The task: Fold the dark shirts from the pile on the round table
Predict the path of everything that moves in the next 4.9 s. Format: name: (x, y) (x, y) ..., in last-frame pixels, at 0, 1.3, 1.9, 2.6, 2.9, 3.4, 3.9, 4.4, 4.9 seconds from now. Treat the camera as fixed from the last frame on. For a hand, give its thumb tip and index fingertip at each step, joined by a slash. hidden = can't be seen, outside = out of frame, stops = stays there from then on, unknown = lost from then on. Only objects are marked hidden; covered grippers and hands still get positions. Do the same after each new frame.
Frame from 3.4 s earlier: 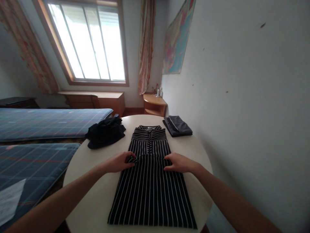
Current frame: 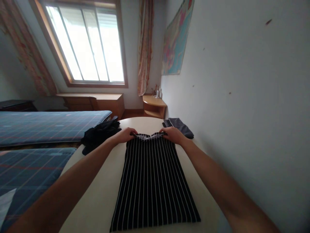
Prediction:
black shirt with white stripes: (152, 177) (152, 174) (151, 168) (140, 171) (141, 168) (145, 166) (147, 163) stops
left hand: (135, 137)/(137, 137) (134, 138)/(134, 136) (167, 185)/(169, 164) (149, 175)/(146, 160) (147, 175)/(150, 159) (147, 149)/(144, 140) (157, 165)/(155, 152) unknown
right hand: (162, 136)/(159, 134) (157, 134)/(157, 134) (156, 135)/(157, 136) (141, 149)/(139, 145) (143, 153)/(143, 147) (150, 152)/(155, 143) (161, 146)/(167, 142) (173, 146)/(177, 148) (173, 147)/(178, 150)

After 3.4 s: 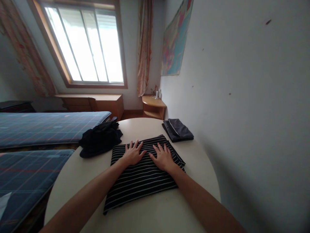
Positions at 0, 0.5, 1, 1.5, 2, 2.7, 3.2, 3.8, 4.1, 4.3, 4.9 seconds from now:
black shirt with white stripes: (144, 168) (147, 166) (149, 166) (148, 168) (148, 170) (148, 169) (147, 168) (133, 169) (134, 174) (132, 176) (132, 169)
left hand: (146, 151)/(143, 142) (157, 168)/(155, 154) unknown
right hand: (150, 154)/(154, 145) (161, 148)/(166, 143) (172, 148)/(177, 150) (173, 149)/(178, 152) (174, 149)/(176, 150) (174, 142)/(175, 143) (158, 130)/(161, 132) (117, 154)/(117, 156) (111, 163)/(114, 162) (112, 167)/(114, 163) (131, 198)/(125, 194)

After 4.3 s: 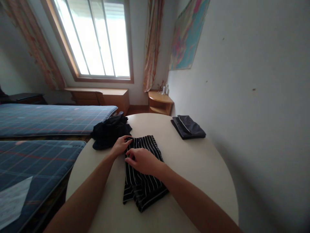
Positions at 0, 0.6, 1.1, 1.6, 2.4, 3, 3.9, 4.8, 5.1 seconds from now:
black shirt with white stripes: (144, 171) (145, 164) (146, 165) (148, 162) (153, 161) (162, 169) (168, 153) (183, 122) (189, 123)
left hand: (134, 139)/(133, 138) (136, 140)/(134, 132) (136, 141)/(133, 134) (134, 142)/(132, 136) (145, 148)/(145, 142) (152, 157)/(152, 147) (162, 155)/(164, 143) (156, 149)/(154, 139) (156, 149)/(154, 140)
right hand: (126, 160)/(127, 157) (145, 192)/(139, 187) (135, 197)/(131, 191) (146, 194)/(139, 192) (150, 177)/(147, 160) (161, 152)/(164, 145) (167, 137)/(170, 137) (180, 107)/(181, 106) (192, 111)/(196, 110)

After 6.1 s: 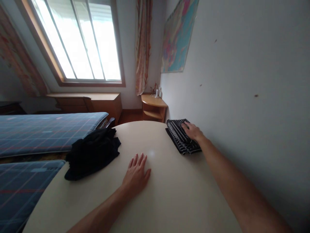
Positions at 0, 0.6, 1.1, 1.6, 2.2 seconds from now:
plain black shirt: (93, 152) (93, 152) (87, 157) (103, 165) (117, 170)
left hand: (148, 169)/(146, 156) (113, 155)/(111, 144) (97, 152)/(103, 144) (139, 174)/(141, 158) (142, 186)/(147, 174)
right hand: (182, 126)/(185, 124) (160, 149)/(159, 143) (156, 165)/(155, 155) (152, 172)/(152, 169) (170, 154)/(168, 150)

